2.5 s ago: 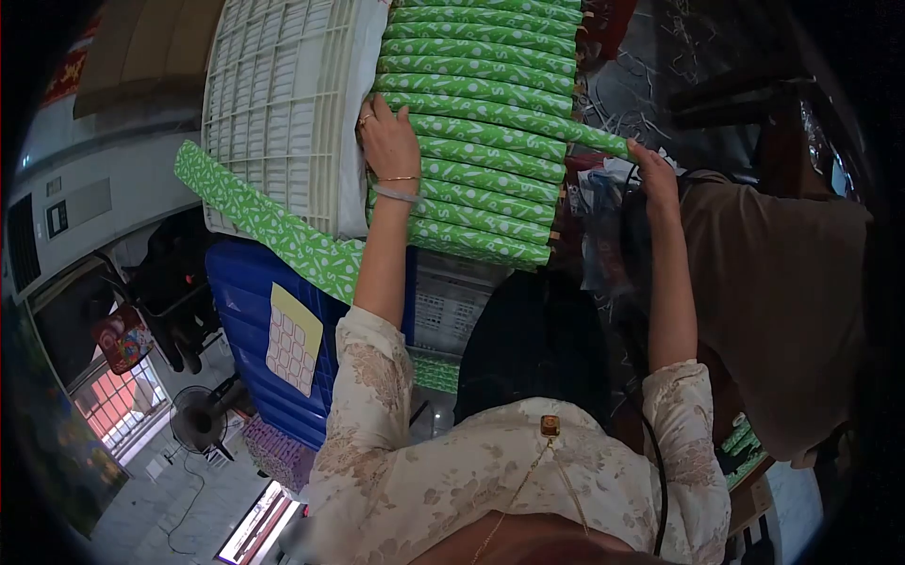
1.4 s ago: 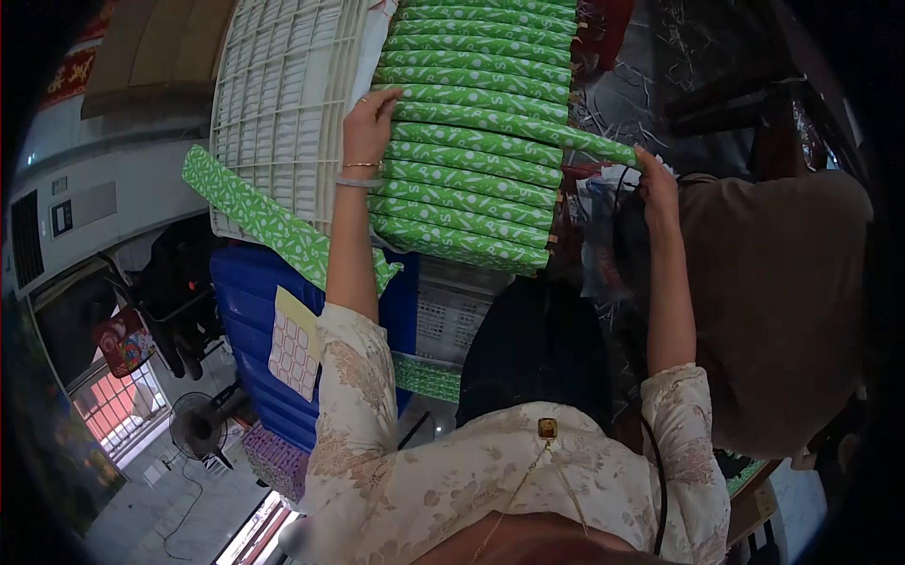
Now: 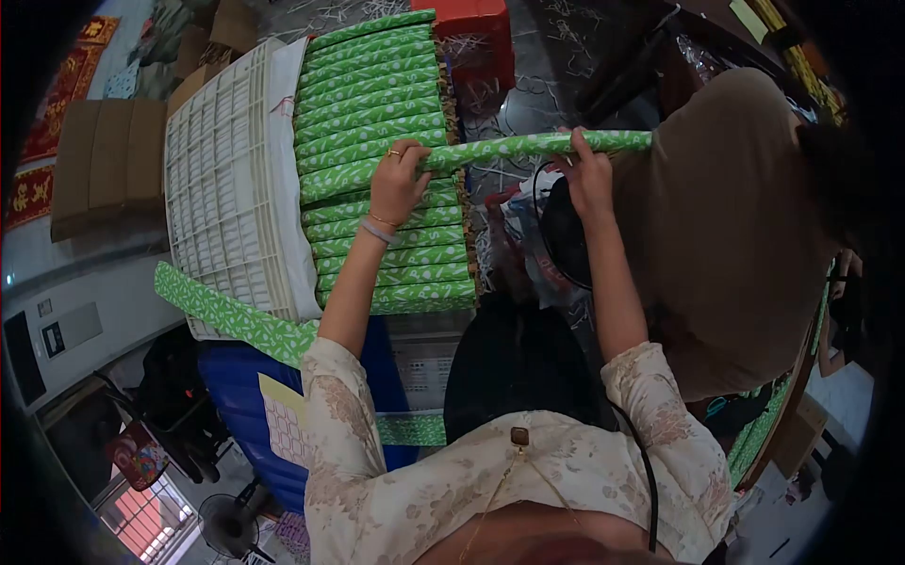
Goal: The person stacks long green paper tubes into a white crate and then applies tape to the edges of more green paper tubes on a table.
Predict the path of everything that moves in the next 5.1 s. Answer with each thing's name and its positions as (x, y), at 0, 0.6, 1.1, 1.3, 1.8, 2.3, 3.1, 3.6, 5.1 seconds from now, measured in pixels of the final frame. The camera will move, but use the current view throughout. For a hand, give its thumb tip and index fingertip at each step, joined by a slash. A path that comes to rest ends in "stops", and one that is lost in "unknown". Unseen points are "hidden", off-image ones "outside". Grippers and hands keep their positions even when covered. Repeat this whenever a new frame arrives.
green patterned paper tube: (509, 145) (520, 51) hidden hidden hidden (823, 332) (820, 274) (817, 273) (812, 266)
left hand: (428, 175)/(426, 152) (400, 142)/(380, 120) (443, 68)/(359, 22) unknown
right hand: (579, 133)/(571, 128) (652, 0)/(646, 4) unknown

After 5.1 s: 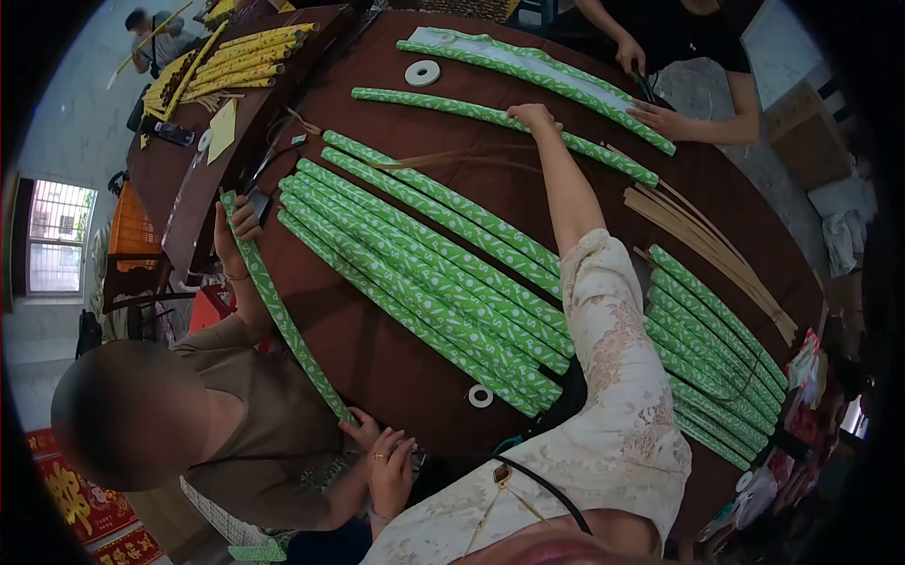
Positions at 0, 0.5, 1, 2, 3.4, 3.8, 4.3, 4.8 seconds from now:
right hand: (509, 115)/(522, 117) (515, 117)/(529, 119) (521, 113)/(535, 116) (525, 130)/(527, 118) (625, 174)/(636, 159) (604, 197)/(597, 169) (533, 166)/(531, 138) (401, 471)/(404, 466)

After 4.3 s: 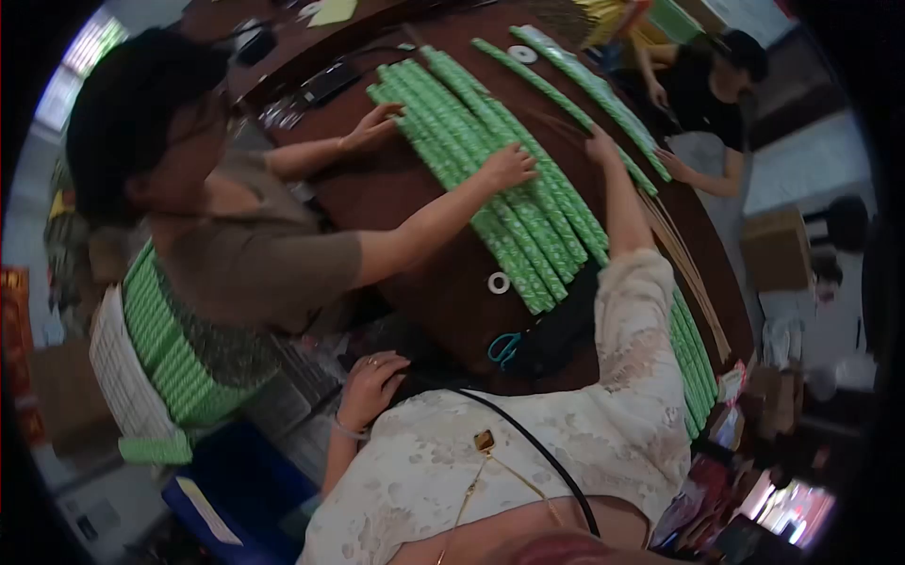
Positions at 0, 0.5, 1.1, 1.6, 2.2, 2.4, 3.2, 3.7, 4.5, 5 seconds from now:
left hand: (401, 378)/(405, 365) (361, 398)/(362, 386) (169, 361)/(166, 355) (157, 355)/(151, 348) (152, 360)/(141, 354) (150, 368)/(144, 363) (152, 370)/(147, 365) (152, 369)/(147, 367) (144, 352)/(141, 350) (144, 356)/(139, 353)
right hand: (589, 138)/(592, 123) (434, 313)/(430, 314) (204, 343)/(205, 338) (177, 321)/(182, 311) (185, 323)/(181, 320) (192, 318)/(189, 314) (190, 321)/(194, 321) (191, 322)/(193, 320) (172, 321)/(163, 311) (171, 318)/(166, 310)

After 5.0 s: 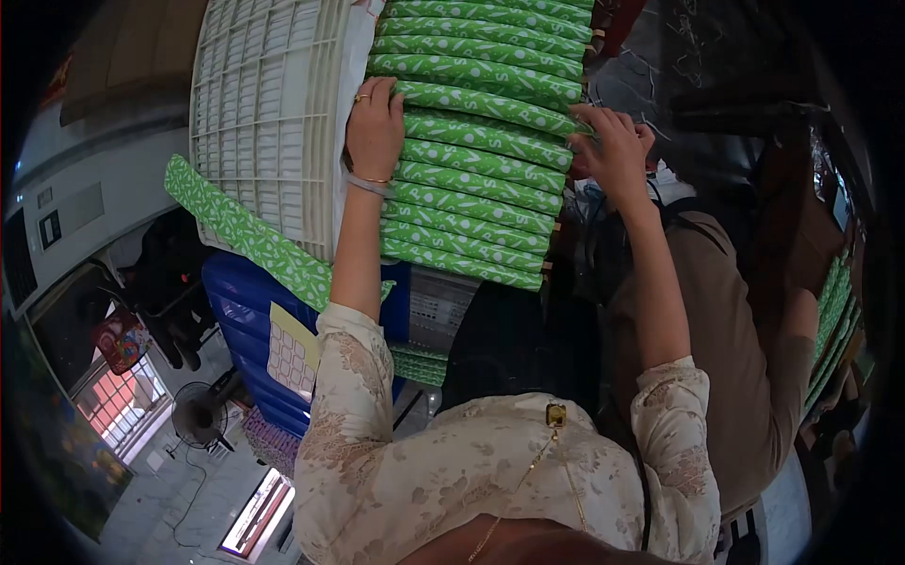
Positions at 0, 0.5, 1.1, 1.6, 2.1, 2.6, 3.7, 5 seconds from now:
green patterned paper tube: (478, 71) (478, 71) (478, 71) (478, 71) (478, 71) (482, 78) (506, 88) (506, 87)
left hand: (400, 96)/(394, 81) (371, 96)/(355, 83) (358, 109)/(341, 86) (404, 99)/(395, 84) (393, 96)/(378, 83) (427, 103)/(420, 91) (430, 81)/(423, 62) (405, 79)/(388, 60)
right hand: (575, 138)/(579, 116) (581, 139)/(584, 124) (620, 148)/(620, 135) (619, 154)/(620, 143) (574, 149)/(570, 134) (569, 103)/(576, 103) (629, 115)/(619, 119) (632, 108)/(622, 137)

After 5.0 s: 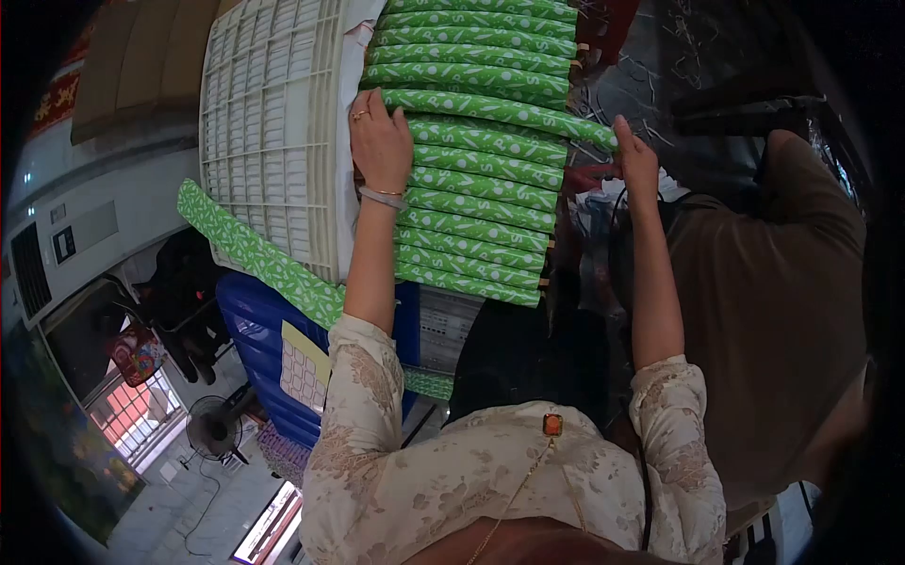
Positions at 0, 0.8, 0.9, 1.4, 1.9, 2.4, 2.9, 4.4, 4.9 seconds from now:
green patterned paper tube: (495, 109) (504, 113) (502, 112) (507, 114) (494, 106) (486, 90) (550, 162) hidden hidden
teal-handled scissors: hidden hidden hidden hidden hidden hidden outside (588, 553) (596, 554)
black fabric bag: hidden hidden hidden (712, 482) (712, 482) (731, 497) (714, 471) (687, 460) (687, 460)
left hand: (397, 107)/(380, 90) (534, 129)/(508, 103) (551, 137)/(525, 104) (612, 162)/(608, 138) (480, 114)/(470, 88) (469, 103)/(463, 75) (605, 269)/(612, 243) (664, 495)/(667, 494) (668, 495)/(671, 492)
right hand: (620, 120)/(613, 150) (616, 123)/(609, 153) (615, 124)/(608, 150) (603, 123)/(598, 142) (596, 147)/(614, 143) (725, 491)/(720, 500) (709, 487)/(708, 490) (590, 540)/(585, 545) (596, 550)/(587, 554)

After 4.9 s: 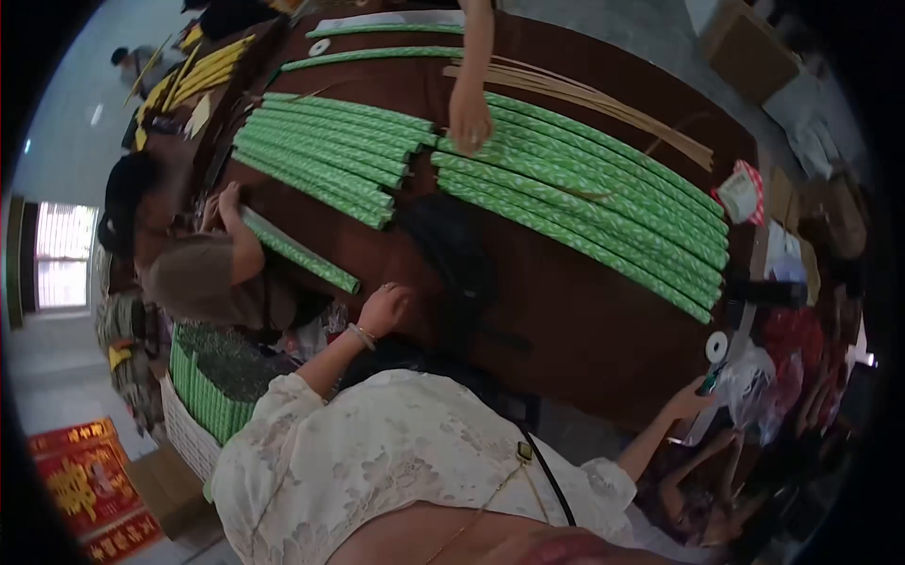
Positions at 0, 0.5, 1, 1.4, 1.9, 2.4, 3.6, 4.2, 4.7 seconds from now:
teal-handled scissors: (710, 379) (383, 160) (384, 101) (395, 103) stops
black fabric bag: (447, 254) (447, 254) (447, 254) (460, 221) (438, 222) (425, 157) (412, 148) stops
left hand: (403, 300)/(409, 292) (417, 280)/(413, 268) (419, 328)/(430, 309) (368, 209)/(366, 189) (428, 155)/(438, 133) (399, 147)/(403, 131) (369, 213)/(381, 199) (377, 210)/(380, 201) (283, 313)/(287, 302)
right hand: (703, 376)/(714, 390) (394, 169)/(409, 146) (380, 104)/(395, 91) (437, 221)/(447, 201) (417, 193)/(430, 198) (412, 126)/(417, 137) (405, 111)/(420, 114) (380, 239)/(403, 221) (379, 205)/(388, 192)

